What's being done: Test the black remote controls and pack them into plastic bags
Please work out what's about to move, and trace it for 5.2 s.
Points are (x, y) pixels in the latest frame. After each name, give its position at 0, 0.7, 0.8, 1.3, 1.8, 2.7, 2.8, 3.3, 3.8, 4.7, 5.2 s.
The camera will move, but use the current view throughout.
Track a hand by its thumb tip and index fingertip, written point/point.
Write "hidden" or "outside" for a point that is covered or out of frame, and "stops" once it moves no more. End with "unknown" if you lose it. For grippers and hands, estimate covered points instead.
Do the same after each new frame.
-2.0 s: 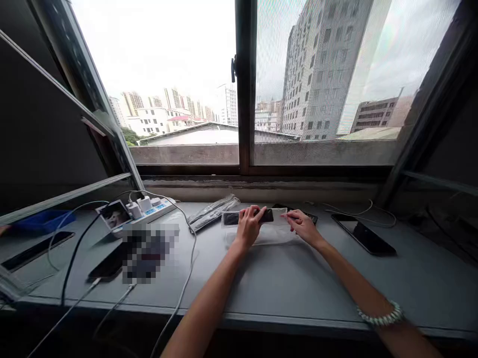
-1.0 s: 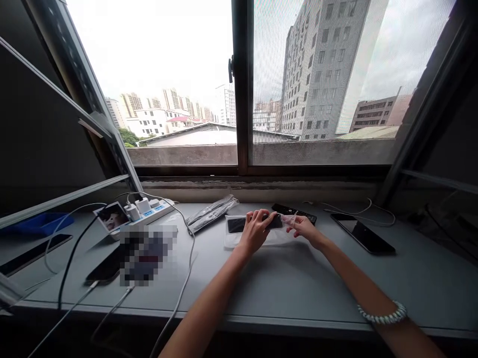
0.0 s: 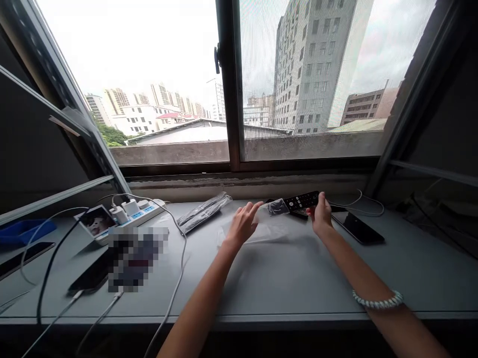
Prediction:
black remote control: (294, 203) (298, 201) (291, 204) (276, 214) (276, 215) (283, 211) (283, 211) (284, 210) (287, 213) (286, 212) (291, 212)
clear plastic bag: (252, 216) (258, 229) (257, 233) (255, 236) (250, 234) (250, 234) (250, 235) (247, 236) stops
left hand: (256, 218)/(262, 204) (265, 228)/(266, 223) (266, 234)/(266, 232) (260, 227)/(256, 227) (252, 225)/(255, 226) (270, 227)/(264, 224) (275, 231)/(266, 224) (272, 229)/(275, 219) (265, 234)/(272, 227) (273, 237)/(274, 230) (273, 239)/(275, 225)
right hand: (321, 192)/(315, 194) (326, 196)/(322, 190) (314, 197)/(311, 192) (282, 219)/(285, 212) (281, 220)/(286, 216) (285, 217)/(286, 208) (284, 216)/(285, 207) (289, 215)/(287, 208) (291, 215)/(294, 209) (289, 213)/(293, 205) (294, 215)/(290, 206)

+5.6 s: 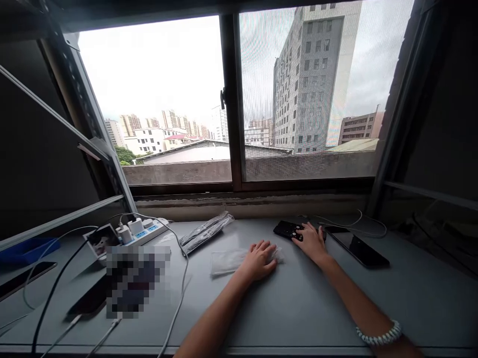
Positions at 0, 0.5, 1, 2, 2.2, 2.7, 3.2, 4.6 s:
left hand: (276, 262)/(278, 248) (279, 262)/(278, 248) (276, 249)/(276, 241) (266, 253)/(270, 243) (194, 283)/(197, 260) (102, 298)/(101, 290) (94, 298)/(102, 282) (265, 275)/(264, 263)
right hand: (295, 238)/(296, 233) (296, 239)/(299, 225) (294, 235)/(300, 225) (299, 236)/(304, 228) (300, 236)/(305, 229) (301, 238)/(306, 229) stops

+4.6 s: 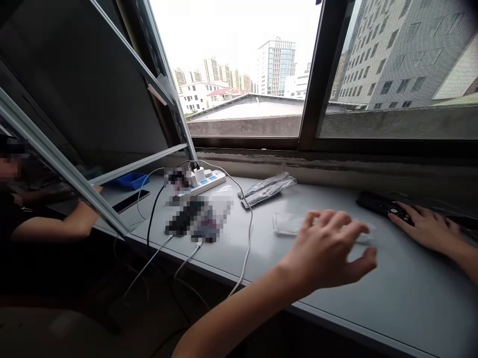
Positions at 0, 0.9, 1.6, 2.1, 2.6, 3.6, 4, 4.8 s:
black remote control: (264, 189) (262, 191) (298, 196) (327, 209) (323, 209) (337, 212) (339, 212) (351, 204)
clear plastic bag: (269, 187) (268, 188) (308, 194) (336, 210) (334, 208) (345, 212) (348, 213) (344, 203)
left hand: (374, 248)/(365, 233) (283, 194)/(274, 182) (310, 196)/(316, 188) (362, 222)/(355, 204) (354, 214)/(348, 199) (370, 221)/(374, 204) (372, 223)/(379, 205) (345, 209)/(360, 196)
right hand: (390, 213)/(400, 203) (390, 212)/(398, 201) (387, 205)/(388, 197) (375, 211)/(369, 208) (382, 203)/(378, 202) (381, 215)/(373, 219) (384, 215)/(368, 215) (390, 208)/(381, 211)

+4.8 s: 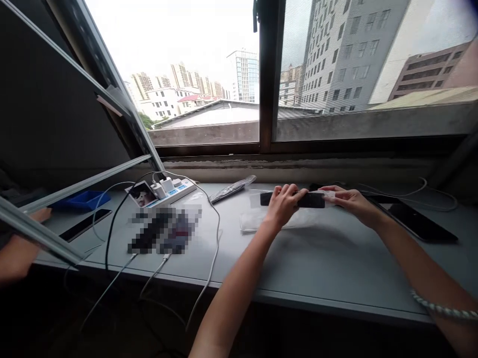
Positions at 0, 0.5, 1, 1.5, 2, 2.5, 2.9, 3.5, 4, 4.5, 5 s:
black remote control: (293, 200) (311, 197) (353, 187) (334, 193) (322, 201) (330, 202) (332, 199) (330, 199) (329, 198) (333, 201) (333, 201)
clear plastic bag: (293, 199) (290, 201) (282, 205) (282, 213) (279, 217) (272, 211) stops
left hand: (297, 204)/(306, 192) (304, 206)/(303, 191) (306, 205)/(292, 192) (295, 202)/(288, 202) (319, 226)/(317, 211) (305, 218)/(305, 209) (309, 208)/(300, 202) (308, 204)/(299, 202) (303, 198)/(296, 197) (287, 191)/(282, 192) (276, 183)/(274, 182)
right hand: (325, 199)/(321, 202) (329, 190)/(322, 192) (375, 171)/(363, 174) (354, 182)/(350, 178) (325, 211)/(328, 204) (337, 211)/(337, 203) (335, 210)/(338, 193) (325, 205)/(328, 194) (322, 202)/(325, 193) (324, 203)/(326, 194) (329, 197)/(331, 186)

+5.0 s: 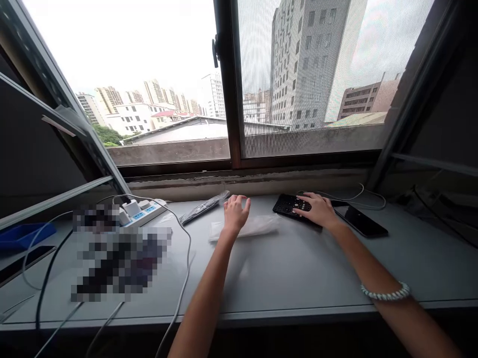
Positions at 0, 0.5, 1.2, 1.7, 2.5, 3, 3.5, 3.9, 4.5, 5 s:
black remote control: (202, 209) (200, 209) (231, 201) (247, 214) (258, 217) (265, 203) (319, 193) (303, 199) (281, 210) (279, 221)
clear plastic bag: (206, 206) (205, 206) (239, 196) (255, 212) (265, 215) (254, 205) (248, 221) (245, 226) (206, 223) (196, 228)
clear plastic bag: hidden hidden hidden hidden hidden hidden (248, 230) (245, 233) (205, 228) (195, 234)
left hand: (247, 200)/(246, 199) (206, 210)/(201, 200) (236, 204)/(239, 194) (264, 218)/(258, 206) (270, 222)/(270, 205) (252, 213)/(253, 199) (256, 215)/(245, 217) (268, 235)/(267, 219) (224, 213)/(222, 209) (212, 214)/(214, 208)
right hand: (294, 208)/(296, 199) (295, 205)/(295, 201) (294, 198)/(290, 196) (291, 200)/(281, 205) (284, 211)/(282, 215) (296, 195)/(294, 196) (345, 190)/(339, 187) (327, 188)/(324, 183) (298, 200)/(296, 201) (287, 228)/(285, 216)

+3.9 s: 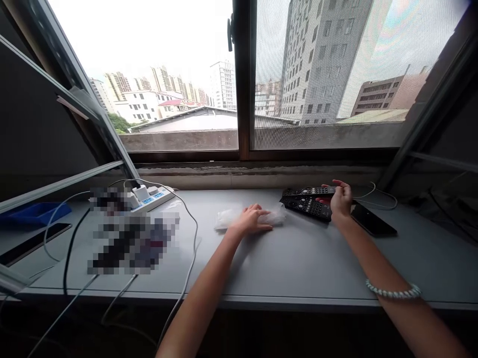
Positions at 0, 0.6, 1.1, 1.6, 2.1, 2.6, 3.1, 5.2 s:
black remote control: (311, 193) (288, 202) (285, 213) (286, 215) (285, 217) (287, 215) (291, 198) (297, 201)
clear plastic bag: (251, 216) (211, 211) (202, 215) (201, 215) (203, 196) (237, 209) (226, 199) (241, 207)
clear plastic bag: (249, 223) (210, 216) (200, 221) (199, 221) (198, 216) stops
left hand: (272, 226)/(272, 211) (229, 203)/(227, 199) (217, 203)/(220, 198) (218, 197)/(220, 197) (218, 187)/(220, 187) (248, 209)/(255, 208) (248, 198)/(246, 199) (264, 207)/(265, 199)
right hand: (336, 184)/(334, 179) (305, 194)/(303, 195) (292, 221)/(290, 209) (292, 225)/(292, 215) (290, 228)/(292, 218) (289, 221)/(293, 214) (297, 201)/(292, 191) (313, 193)/(305, 194)

